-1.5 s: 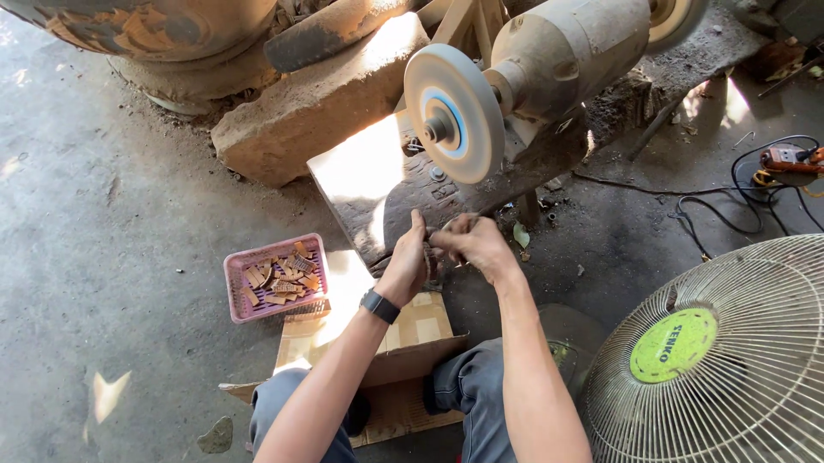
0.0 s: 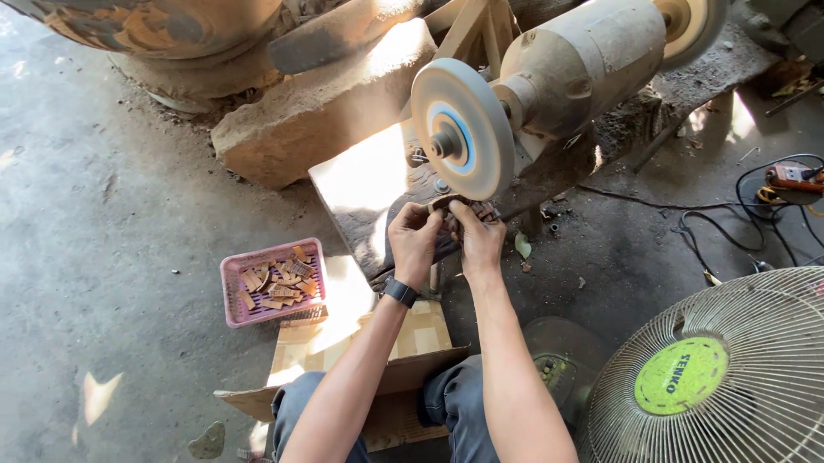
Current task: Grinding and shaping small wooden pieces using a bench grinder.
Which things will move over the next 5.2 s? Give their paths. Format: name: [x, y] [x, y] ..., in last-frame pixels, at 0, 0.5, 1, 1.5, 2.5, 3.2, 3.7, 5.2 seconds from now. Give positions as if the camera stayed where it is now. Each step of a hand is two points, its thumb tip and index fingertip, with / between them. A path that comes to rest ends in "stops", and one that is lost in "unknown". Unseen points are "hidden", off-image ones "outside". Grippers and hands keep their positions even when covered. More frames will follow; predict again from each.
bunch of carved wooden pieces: [484, 212] [504, 212] [509, 216] [504, 217] [518, 220] [493, 214] [511, 215] [461, 240]
curved carved wooden piece: [445, 201] [465, 208] [468, 207] [466, 210] [462, 204] [442, 203] [461, 207] [444, 214]
left hand: [438, 211]/[435, 214] [460, 208]/[457, 210] [460, 211]/[453, 212] [452, 216]/[444, 218] [446, 209]/[446, 207] [438, 213]/[435, 216] [459, 210]/[455, 209] [438, 242]/[431, 230]
right hand: [455, 205]/[463, 195] [473, 210]/[472, 199] [475, 209]/[475, 200] [468, 214]/[470, 206] [472, 215]/[476, 206] [456, 206]/[464, 196] [473, 211]/[476, 206] [440, 219]/[441, 214]

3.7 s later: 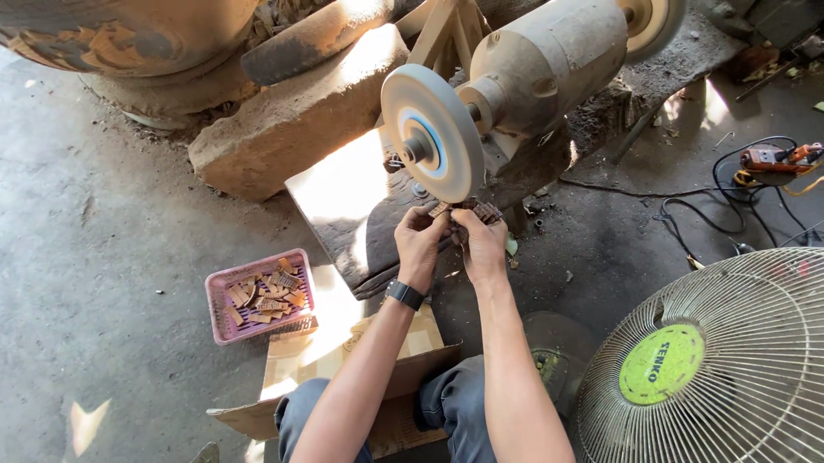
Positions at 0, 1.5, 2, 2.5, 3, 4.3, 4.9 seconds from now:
bunch of carved wooden pieces: [487, 213] [451, 219] [299, 260] [234, 383] [248, 305] stops
curved carved wooden piece: [445, 207] [428, 215] hidden hidden hidden hidden hidden
left hand: [444, 211]/[440, 210] [425, 243]/[416, 232] [246, 263]/[285, 266] [229, 391]/[228, 393] [206, 447]/[201, 454] [330, 437]/outside [329, 455]/outside
right hand: [457, 210]/[460, 206] [425, 221]/[426, 216] [265, 310]/[278, 282] [218, 408]/[218, 381] [204, 412]/[204, 385] outside/[188, 453] outside/[171, 453]

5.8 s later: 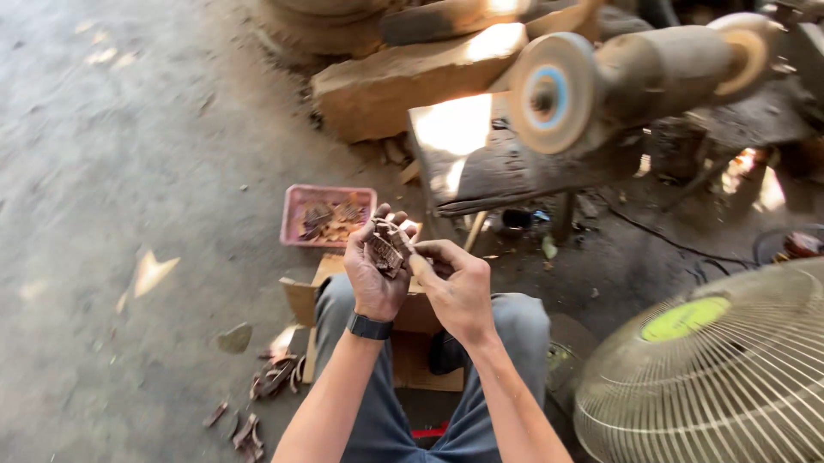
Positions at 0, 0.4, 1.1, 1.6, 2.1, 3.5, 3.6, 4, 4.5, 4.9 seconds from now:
handful of dark curved wooden pieces: [385, 247] [525, 257] [540, 174] [537, 151] [544, 161] [545, 156] [546, 153] [545, 160] stops
curved carved wooden piece: [402, 240] [554, 265] [540, 195] [522, 181] [543, 192] [537, 191] [537, 189] [537, 191] [529, 193] [526, 196]
left hand: [371, 226]/[384, 206] [482, 232]/[483, 228] [520, 196]/[511, 204] [518, 186]/[515, 186] [534, 188]/[531, 189] [536, 187]/[530, 188] [532, 184]/[525, 186] [528, 192]/[520, 195] [522, 205]/[512, 185] [521, 195]/[520, 194]
right hand: [413, 258]/[412, 250] [545, 268]/[560, 255] [544, 198]/[542, 196] [530, 186]/[530, 183] [556, 187]/[557, 184] [544, 193]/[541, 180] [539, 194]/[536, 182] [539, 198]/[535, 184] [532, 197]/[525, 192] [527, 204]/[524, 198]

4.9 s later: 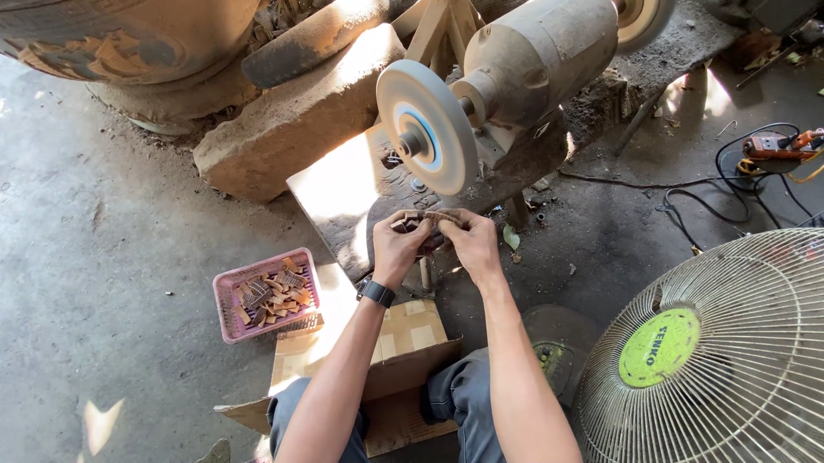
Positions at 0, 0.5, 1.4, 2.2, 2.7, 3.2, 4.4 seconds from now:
curved carved wooden piece: hidden hidden hidden hidden [424, 225] [452, 206] [439, 204]
left hand: [430, 219]/[430, 215] [440, 209]/[442, 212] [439, 212]/[431, 217] [425, 226]/[419, 223] [431, 236]/[433, 241] [415, 214]/[423, 214] [433, 212]/[427, 214]
right hand: [442, 222]/[437, 215] [461, 198]/[460, 197] [456, 211]/[448, 200] [456, 202]/[448, 200] [430, 222]/[430, 228] [472, 201]/[469, 205] [456, 199]/[455, 205]

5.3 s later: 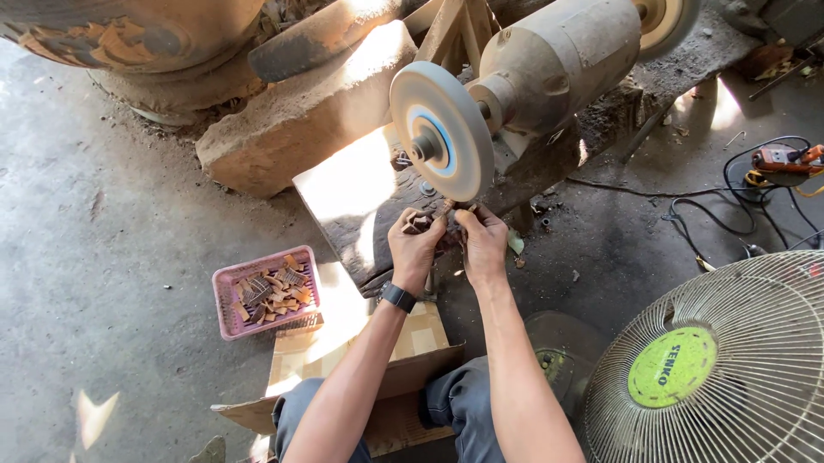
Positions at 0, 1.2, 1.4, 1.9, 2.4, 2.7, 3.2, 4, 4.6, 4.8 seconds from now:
left hand: [442, 219]/[434, 220] [438, 226]/[430, 226] [445, 226]/[435, 224] [430, 232]/[421, 225] [433, 214]/[432, 215] [452, 210]/[452, 215] [425, 218]/[418, 212] [451, 206]/[444, 210] [439, 217]/[433, 220] [440, 228]/[434, 231]
right hand: [459, 210]/[458, 198] [454, 215]/[453, 208] [463, 208]/[463, 204] [449, 211]/[447, 209] [453, 220]/[458, 208] [472, 205]/[472, 207] [442, 211]/[445, 214] [465, 204]/[461, 198] [455, 217]/[451, 209] [456, 213]/[454, 209]

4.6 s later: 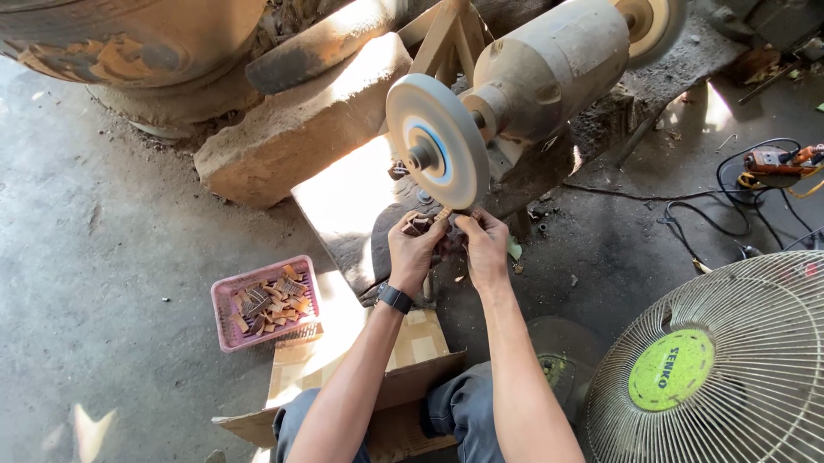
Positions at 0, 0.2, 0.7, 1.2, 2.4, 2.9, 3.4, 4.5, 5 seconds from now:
curved carved wooden piece: [447, 213] [453, 215] [463, 241] hidden hidden hidden hidden hidden hidden
left hand: [442, 217]/[437, 220] [444, 228]/[438, 231] [442, 230]/[447, 249] [441, 218]/[440, 220] [441, 216]/[435, 216] [445, 217]/[438, 222] [438, 219]/[430, 229] [443, 211]/[442, 216] [429, 216]/[423, 221]
right hand: [458, 217]/[455, 209] [460, 213]/[458, 209] [437, 248]/[444, 254] [460, 209]/[460, 208] [460, 209]/[457, 198] [457, 213]/[452, 200] [451, 218]/[447, 201] [465, 214]/[462, 209] [447, 204]/[446, 201]

